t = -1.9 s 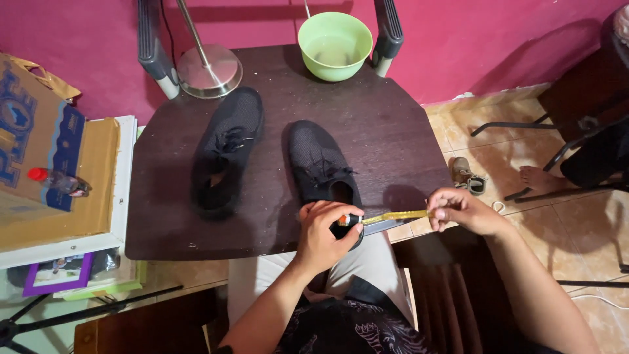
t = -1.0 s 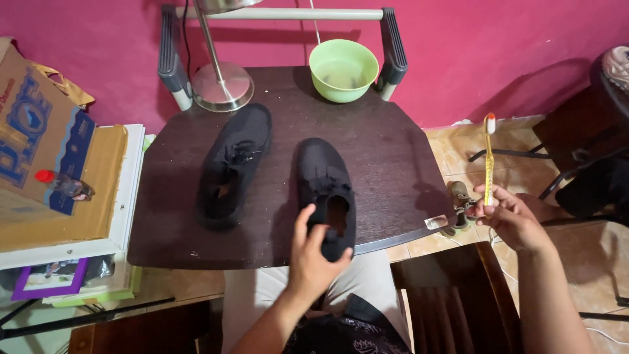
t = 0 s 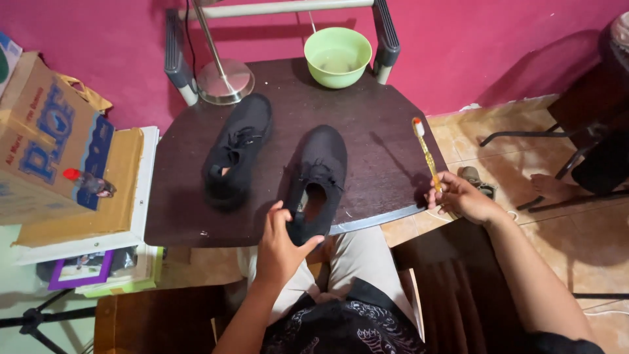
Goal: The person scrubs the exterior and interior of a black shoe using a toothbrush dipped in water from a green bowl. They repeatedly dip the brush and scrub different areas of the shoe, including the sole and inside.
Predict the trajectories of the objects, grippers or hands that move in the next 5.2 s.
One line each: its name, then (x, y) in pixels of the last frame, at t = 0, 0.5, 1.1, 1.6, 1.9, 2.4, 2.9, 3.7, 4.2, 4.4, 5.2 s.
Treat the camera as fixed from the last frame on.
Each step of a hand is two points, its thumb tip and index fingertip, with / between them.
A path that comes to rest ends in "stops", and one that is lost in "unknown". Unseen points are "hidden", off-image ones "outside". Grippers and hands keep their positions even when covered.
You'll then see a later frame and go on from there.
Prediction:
black lace-up shoe: (316, 183) (316, 189) (334, 190) (337, 190) (342, 190) (339, 185) (336, 181) stops
yellow toothbrush: (429, 157) (434, 151) (430, 151) (428, 151) (423, 147) (420, 149) (389, 65) (350, 41) (377, 36) (371, 59) (364, 58)
left hand: (321, 240)/(292, 219) (318, 251)/(304, 217) (375, 252)/(364, 224) (313, 231)/(307, 188) (324, 211)/(313, 168) (325, 205)/(304, 165) (325, 202)/(304, 166) stops
right hand: (437, 195)/(429, 183) (439, 186)/(431, 176) (438, 187)/(430, 177) (438, 182)/(430, 177) (438, 174)/(428, 171) (441, 172)/(431, 171) (412, 80)/(410, 75) (358, 36)/(354, 37) (395, 60)/(390, 48) (396, 83)/(388, 65) (389, 83)/(381, 66)

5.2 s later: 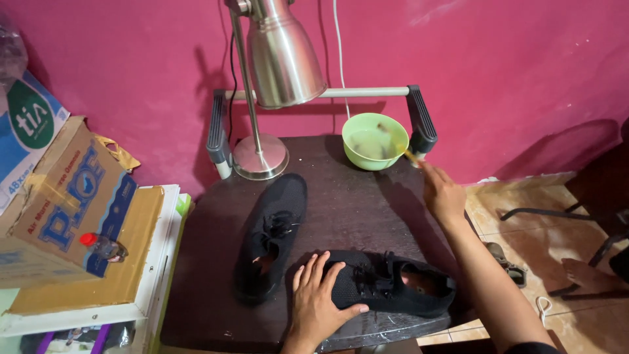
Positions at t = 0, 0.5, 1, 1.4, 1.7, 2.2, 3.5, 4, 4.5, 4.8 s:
yellow toothbrush: (403, 149) (392, 152) (430, 155) (485, 248) (499, 274) (486, 292) (456, 280) (439, 281) (417, 296) (458, 279)
left hand: (368, 306)/(342, 265) (368, 305)/(342, 264) (367, 306)/(342, 264) (367, 300)/(339, 260) (366, 304)/(342, 254) (362, 309)/(339, 258) (368, 311)/(340, 285) (368, 314)/(342, 287) stops
right hand: (428, 175)/(420, 159) (419, 184)/(408, 166) (447, 181)/(446, 170) (544, 259)/(537, 254) (564, 297)/(555, 289) (548, 309)/(537, 301) (499, 281)/(487, 276) (454, 287)/(441, 288) (453, 290)/(444, 286) (474, 284)/(461, 278)

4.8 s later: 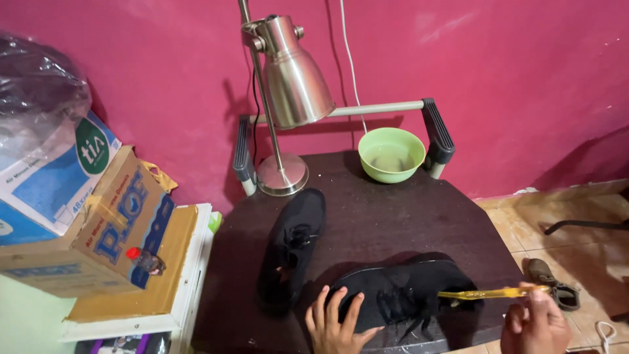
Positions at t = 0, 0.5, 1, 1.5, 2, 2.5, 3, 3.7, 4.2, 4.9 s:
black lace-up shoe: (398, 294) (395, 296) (396, 295) (392, 292) (393, 289) (393, 292) (393, 299) (399, 300) (401, 312) (402, 303)
yellow toothbrush: (482, 294) (442, 304) (486, 285) (449, 296) (451, 291) (464, 291) (448, 294) (466, 293) (446, 304) (482, 316)
right hand: (499, 300)/(485, 293) (481, 298)/(472, 293) (504, 291)/(499, 288) (479, 296)/(471, 290) (485, 290)/(477, 285) (473, 292)/(467, 287) (483, 296)/(476, 290) (491, 298)/(482, 293) (479, 302)/(470, 297) (493, 321)/(487, 323)

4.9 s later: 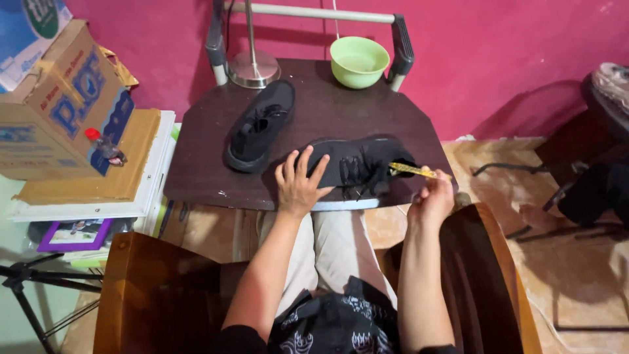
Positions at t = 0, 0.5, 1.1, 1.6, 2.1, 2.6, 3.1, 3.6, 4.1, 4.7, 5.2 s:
yellow toothbrush: (415, 170) (394, 186) (394, 182) (409, 185) (401, 187) (413, 183) (430, 187) (406, 194) (392, 185) (390, 183) (400, 180)
right hand: (422, 173)/(417, 175) (414, 182)/(410, 183) (418, 184)/(416, 180) (423, 183)/(416, 180) (429, 183)/(425, 181) (451, 185)/(449, 185) (446, 194)/(446, 194) (423, 193)/(423, 191) (407, 185)/(406, 184) (405, 179)/(403, 183) (412, 181)/(400, 191)

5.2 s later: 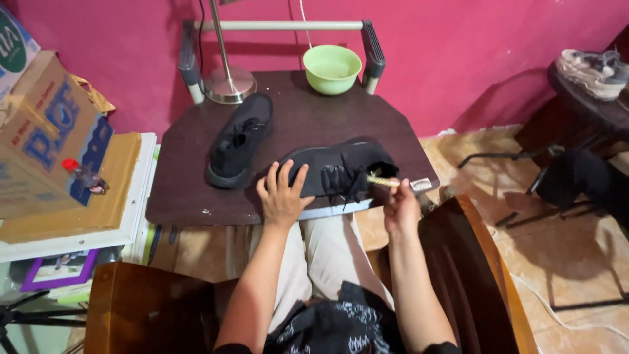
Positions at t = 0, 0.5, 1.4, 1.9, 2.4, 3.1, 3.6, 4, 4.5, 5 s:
yellow toothbrush: (381, 181) (379, 190) (382, 185) (384, 188) (391, 185) (396, 181) (386, 186) (386, 180) (377, 184) (377, 184)
right hand: (393, 181)/(383, 191) (396, 187)/(385, 188) (411, 189)/(402, 186) (411, 195)/(407, 195) (412, 201)/(409, 202) (417, 200)/(411, 198) (410, 190)/(400, 188) (406, 185)/(394, 181) (404, 186)/(394, 181) (396, 184)/(391, 181)

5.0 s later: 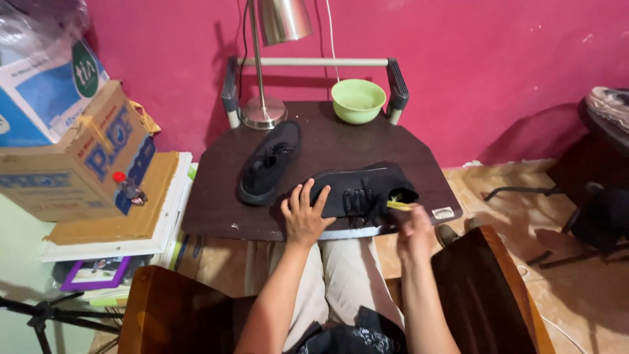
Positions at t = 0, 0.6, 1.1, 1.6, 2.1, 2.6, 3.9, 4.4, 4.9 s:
yellow toothbrush: (399, 206) (391, 222) (407, 204) (396, 208) hidden hidden (401, 212) (400, 218) (394, 215)
right hand: (419, 207)/(413, 204) (405, 212)/(401, 210) (420, 210)/(413, 205) (406, 204)/(403, 202) (392, 211)/(386, 209) (395, 213)/(389, 215) (405, 215)/(399, 213) (406, 217)/(399, 213) (415, 214)/(405, 211)

